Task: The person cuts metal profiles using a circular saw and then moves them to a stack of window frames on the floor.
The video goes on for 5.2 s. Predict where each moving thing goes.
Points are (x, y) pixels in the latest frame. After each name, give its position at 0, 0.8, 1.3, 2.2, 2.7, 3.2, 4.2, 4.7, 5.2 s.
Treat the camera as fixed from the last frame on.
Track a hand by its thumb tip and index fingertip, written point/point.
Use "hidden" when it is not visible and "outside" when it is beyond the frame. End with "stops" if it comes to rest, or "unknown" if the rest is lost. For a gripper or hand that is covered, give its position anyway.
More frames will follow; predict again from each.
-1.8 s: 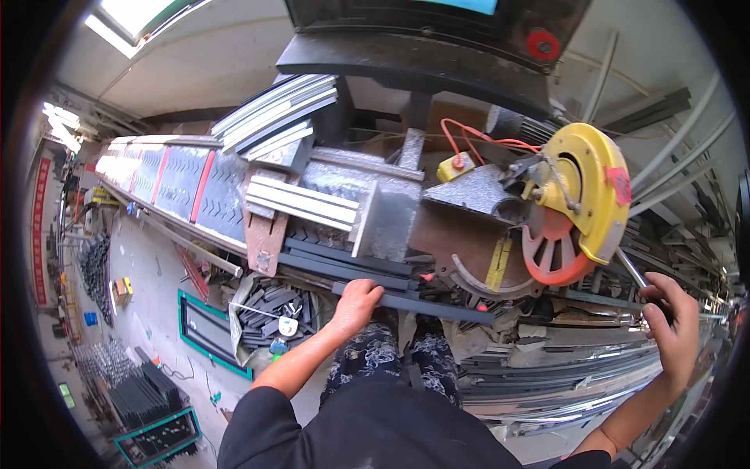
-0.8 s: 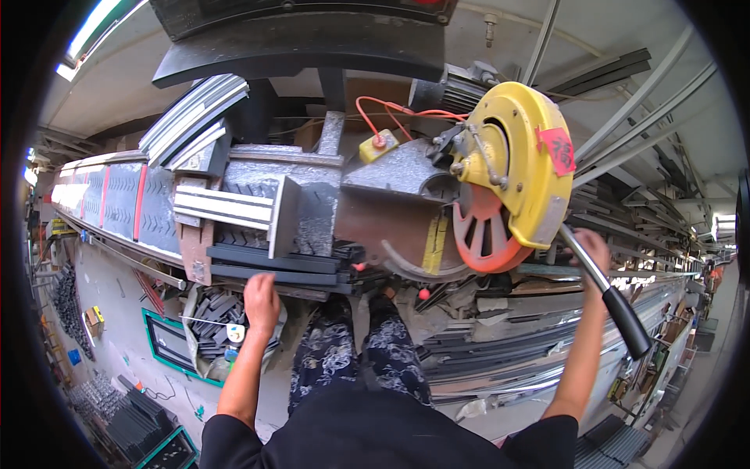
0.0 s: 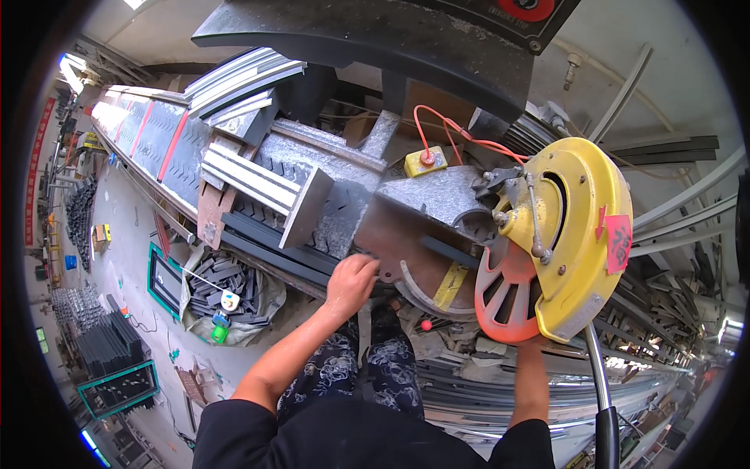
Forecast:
yellow circular saw head: (566, 240) (566, 240) (566, 240) (566, 240) (565, 238) (512, 279) (501, 239) (495, 241) (550, 257)
dark grey metal profile: (457, 254) (419, 226) (456, 209) (436, 225) (425, 217) (417, 216) (408, 198) (407, 199) (410, 219)
left hand: (373, 277)/(377, 264) (370, 201)/(369, 199) (389, 183)/(390, 182) (387, 196)/(386, 195) (381, 210)/(377, 198) (379, 211)/(374, 198) (368, 196)/(363, 183) (367, 197)/(362, 182) (370, 206)/(370, 204)
right hand: (524, 271)/(528, 269) (458, 241)/(441, 244) (492, 219)/(476, 221) (379, 300)/(381, 293) (582, 427)/(606, 394) (446, 403)/(455, 405) (433, 376)/(441, 379) (429, 369)/(437, 373) (517, 429)/(551, 416)

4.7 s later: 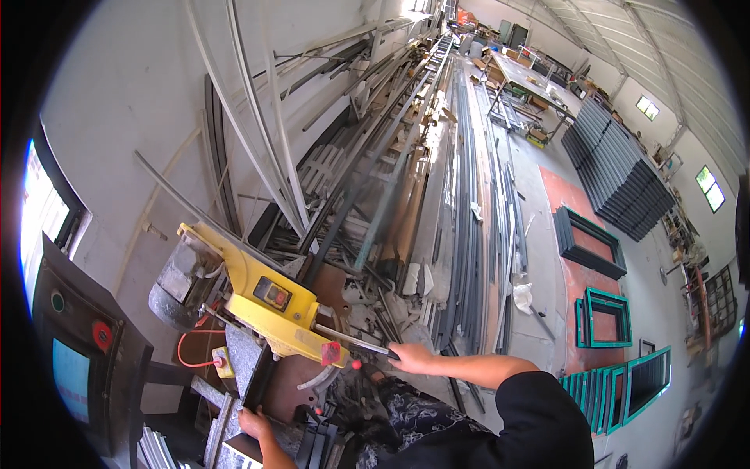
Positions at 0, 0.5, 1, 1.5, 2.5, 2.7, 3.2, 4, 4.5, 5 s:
yellow circular saw head: (279, 312) (249, 298) (222, 311) (222, 311) (222, 311) (222, 311) (222, 311) hidden hidden hidden
dark grey metal profile: (259, 379) (268, 380) (362, 441) outside hidden hidden hidden hidden hidden hidden
bundle of dark grey metal profiles: (314, 448) (314, 448) (314, 448) (314, 448) (310, 453) (303, 454) outside outside outside outside
left hand: (260, 410)/(248, 413) (262, 409)/(262, 409) outside outside (329, 450)/(336, 446) (329, 451)/(332, 442) outside outside outside (605, 468)/outside
right hand: (388, 361)/(393, 352) (345, 330)/(341, 296) (287, 413)/(274, 411) (302, 418)/(293, 409) (321, 447)/(309, 437) (332, 447)/(314, 444) outside/(368, 468) outside outside outside

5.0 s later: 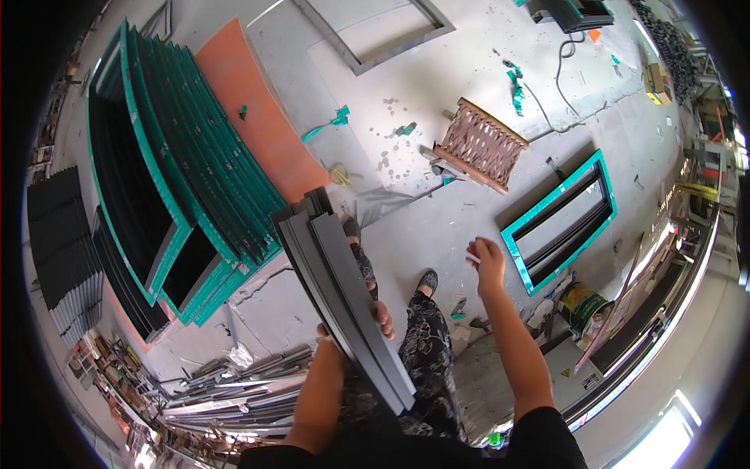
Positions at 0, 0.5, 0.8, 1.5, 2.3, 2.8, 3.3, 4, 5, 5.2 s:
bundle of dark grey metal profiles: (342, 299) (291, 209) (341, 200) (385, 227) (409, 205) (417, 204) stops
small woven wooden stool: (480, 145) (474, 148) (488, 152) (413, 202) (404, 203) stops
dark grey metal strip: hidden hidden hidden hidden hidden hidden hidden (257, 263) (235, 235) (222, 227)
green-taped window frame: (135, 164) (135, 164) (135, 164) (135, 164) (135, 164) (135, 164) (135, 164) (135, 164) (138, 182) (138, 184)
green-taped window frame: (164, 199) (164, 199) (164, 199) (164, 199) (164, 199) (164, 199) (164, 199) (184, 228) (181, 195) (184, 198)
left hand: (315, 331)/(372, 283) (311, 231)/(326, 216) (329, 228)/(365, 213) (371, 240)/(388, 235) (387, 232)/(384, 230) (337, 281)/(337, 281) (315, 320)/(314, 318) (205, 311)/(217, 306) (191, 291)/(199, 286) (185, 282)/(192, 277)
right hand: (477, 241)/(475, 238) (456, 158)/(449, 158) (480, 178)/(474, 175) (425, 224)/(429, 219) (411, 221)/(421, 214) (420, 225)/(429, 211) (410, 219)/(424, 213) (252, 264)/(259, 257) (230, 227)/(239, 225) (217, 216)/(224, 215)

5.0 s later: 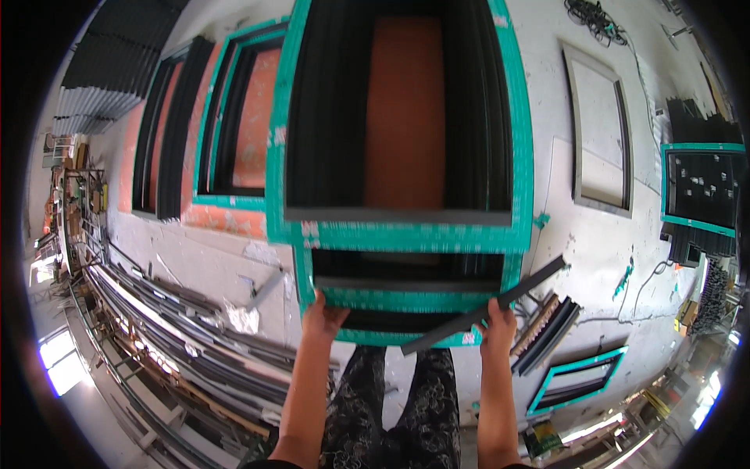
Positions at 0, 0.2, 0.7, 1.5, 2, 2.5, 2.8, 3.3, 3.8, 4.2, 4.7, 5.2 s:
dark grey metal strip: (486, 307) (489, 296) (370, 347) (340, 347) (338, 331) (340, 328) (342, 326) (336, 324) (336, 324) (333, 337) stops
green-taped window frame: (401, 111) (401, 115) (387, 155) (387, 155) (387, 155) hidden hidden hidden hidden hidden hidden hidden
green-taped window frame: (407, 176) (407, 181) (406, 205) stops
green-taped window frame: (408, 234) (408, 234) (408, 234) (408, 234) (408, 234) (408, 234) (408, 234) (408, 234) (408, 234) (408, 234) (408, 234) (385, 278)
left hand: (315, 288)/(327, 286) (314, 271)/(327, 271) (362, 345)/(380, 339) (358, 339)/(356, 315) (355, 330)/(355, 308) (353, 327)/(355, 310) (349, 328)/(352, 312) (348, 323)/(347, 310) (351, 322)/(348, 309) (359, 339)/(363, 309) (349, 326)/(355, 309) (348, 328)/(351, 315)
right hand: (493, 300)/(492, 299) (499, 284)/(496, 284) (403, 375)/(403, 357) (379, 318)/(385, 316) (386, 316)/(385, 310) (390, 315)/(388, 306) (381, 318)/(389, 312) (370, 318)/(379, 313) (409, 325)/(412, 317) (423, 326)/(423, 322) (425, 328)/(427, 319) (427, 347)/(430, 313)

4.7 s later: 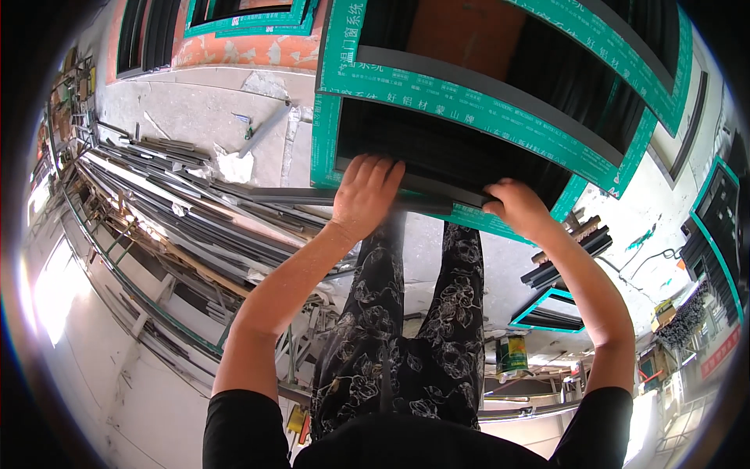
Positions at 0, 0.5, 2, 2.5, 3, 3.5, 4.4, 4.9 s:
dark grey metal strip: (352, 199) (353, 201) (360, 150) (353, 149) (425, 184) (386, 201) (431, 168) (434, 171)
green-taped window frame: (457, 117) (454, 124) (469, 87) (469, 73) stops
left hand: (387, 182)/(403, 159) (384, 186)/(393, 168) (384, 147)/(410, 115) (371, 152)/(412, 114) (446, 219)/(431, 192) (389, 178)/(395, 173) (421, 170)/(412, 145) (418, 166)/(406, 144)
right hand: (484, 208)/(488, 196) (479, 233)/(495, 189) (494, 189)/(500, 146) (510, 190)/(522, 158) (431, 264)/(441, 240) (432, 257)/(458, 221) (461, 183)/(468, 165) (457, 179)/(469, 167)

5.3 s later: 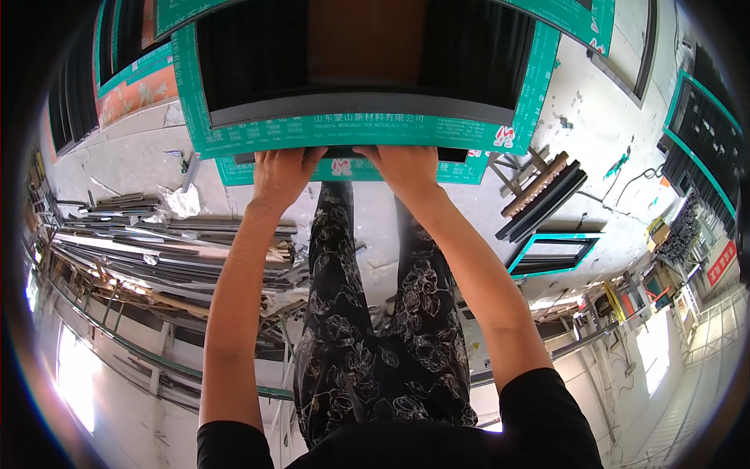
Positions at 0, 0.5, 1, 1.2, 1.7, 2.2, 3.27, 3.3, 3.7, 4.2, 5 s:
dark grey metal strip: (346, 152) (346, 151) (353, 147) (349, 146) (352, 149) (365, 154) hidden hidden hidden hidden hidden
green-taped window frame: (363, 41) (363, 41) (363, 41) (363, 41) (363, 41) (363, 41) (388, 71) (389, 75) (392, 106) (392, 106) hidden
left hand: (321, 150)/(310, 134) (318, 152)/(306, 141) (331, 172)/(305, 131) (322, 164)/(310, 127) (313, 160)/(308, 138) (325, 177)/(322, 139) (327, 183)/(337, 147) (326, 189)/(336, 154) (354, 200)/(350, 148) (305, 171)/(310, 106) (322, 151)/(280, 118)
right hand: (357, 149)/(377, 129) (349, 152)/(368, 128) (400, 148)/(405, 138) (404, 152)/(404, 137) (412, 162)/(412, 139) (421, 165)/(423, 144) (404, 170)/(405, 149) (403, 178)/(403, 156) (430, 190)/(430, 153) (493, 151)/(479, 114) (481, 184)/(482, 132)

